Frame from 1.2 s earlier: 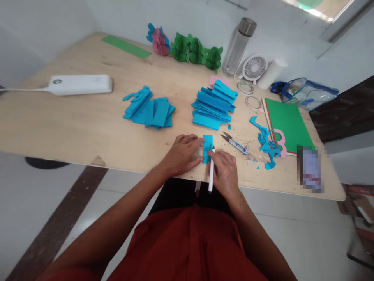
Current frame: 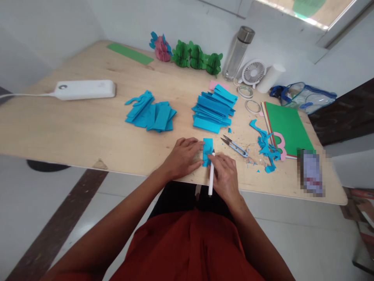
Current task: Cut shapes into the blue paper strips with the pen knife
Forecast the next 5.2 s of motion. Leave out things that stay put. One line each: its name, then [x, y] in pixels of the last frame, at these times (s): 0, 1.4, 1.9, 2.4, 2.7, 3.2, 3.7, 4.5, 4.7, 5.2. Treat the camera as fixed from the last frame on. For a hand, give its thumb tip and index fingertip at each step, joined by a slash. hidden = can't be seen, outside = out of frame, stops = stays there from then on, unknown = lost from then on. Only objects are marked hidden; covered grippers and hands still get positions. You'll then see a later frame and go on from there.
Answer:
white pen: [212, 175] [211, 175] [215, 174] [224, 144] [224, 140] stops
right hand: [213, 167]/[206, 157] [213, 167]/[206, 157] [212, 165]/[208, 156] [211, 140]/[210, 139] [211, 137]/[209, 138] stops

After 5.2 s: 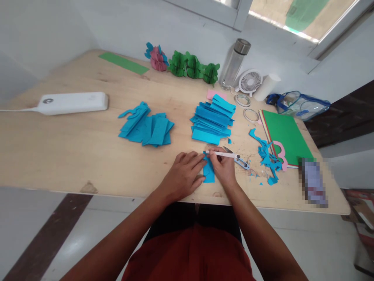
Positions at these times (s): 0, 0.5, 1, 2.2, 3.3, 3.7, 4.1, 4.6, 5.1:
white pen: [222, 154] [223, 153] [224, 154] [227, 161] [230, 166] [231, 169] [231, 172] [230, 175] [231, 168]
right hand: [210, 152]/[208, 153] [210, 152]/[208, 153] [212, 153]/[210, 154] [215, 159]/[212, 160] [217, 163]/[215, 162] [218, 165]/[215, 164] [218, 168]/[215, 167] stops

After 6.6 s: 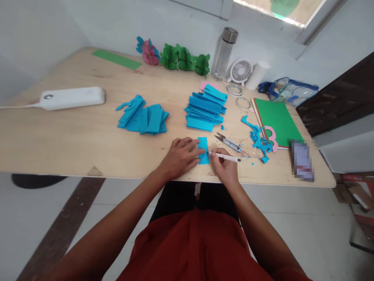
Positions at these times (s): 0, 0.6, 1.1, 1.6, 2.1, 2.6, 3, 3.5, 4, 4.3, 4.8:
white pen: [225, 157] [225, 159] [226, 161] [226, 164] [221, 168] [219, 169] [220, 169] [219, 169] [223, 168] [221, 168] [220, 169]
right hand: [213, 154]/[210, 154] [213, 155]/[211, 156] [214, 158]/[211, 158] [215, 159]/[212, 160] [208, 166]/[205, 166] stops

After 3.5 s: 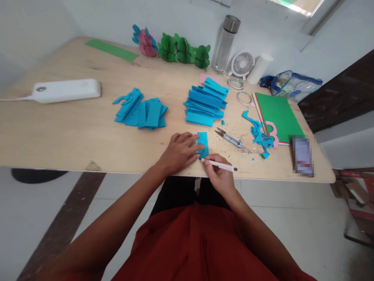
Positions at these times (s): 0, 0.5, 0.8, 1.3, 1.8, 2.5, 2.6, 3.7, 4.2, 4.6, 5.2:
white pen: [219, 165] [223, 163] [222, 164] [220, 164] [222, 164] [225, 162] [226, 162] [227, 160] [226, 158] [225, 156] [216, 164]
right hand: [207, 161]/[204, 162] [209, 160]/[206, 161] [209, 161]/[206, 161] [208, 161]/[205, 162] [210, 160]/[207, 161] [213, 159]/[211, 161] [213, 159]/[211, 161] [215, 156]/[212, 156] [214, 153]/[211, 154] [214, 151]/[212, 151] [209, 157]/[203, 150]

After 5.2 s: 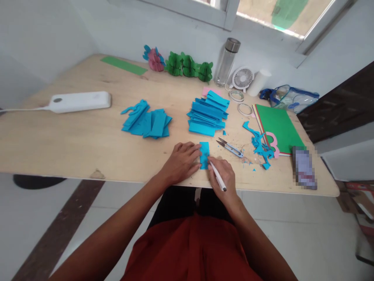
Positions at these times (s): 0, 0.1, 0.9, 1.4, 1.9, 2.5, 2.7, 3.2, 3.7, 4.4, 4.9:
white pen: [217, 175] [217, 175] [219, 164] [219, 164] [218, 165] [219, 164] [218, 165] [219, 165] [219, 166] [221, 166] [222, 167]
right hand: [210, 167]/[205, 160] [210, 167]/[205, 160] [207, 161]/[205, 159] [207, 161]/[205, 159] [207, 160]/[204, 159] [207, 160]/[204, 158] [206, 160]/[204, 159] [207, 160]/[205, 160] [209, 160]/[205, 160] stops

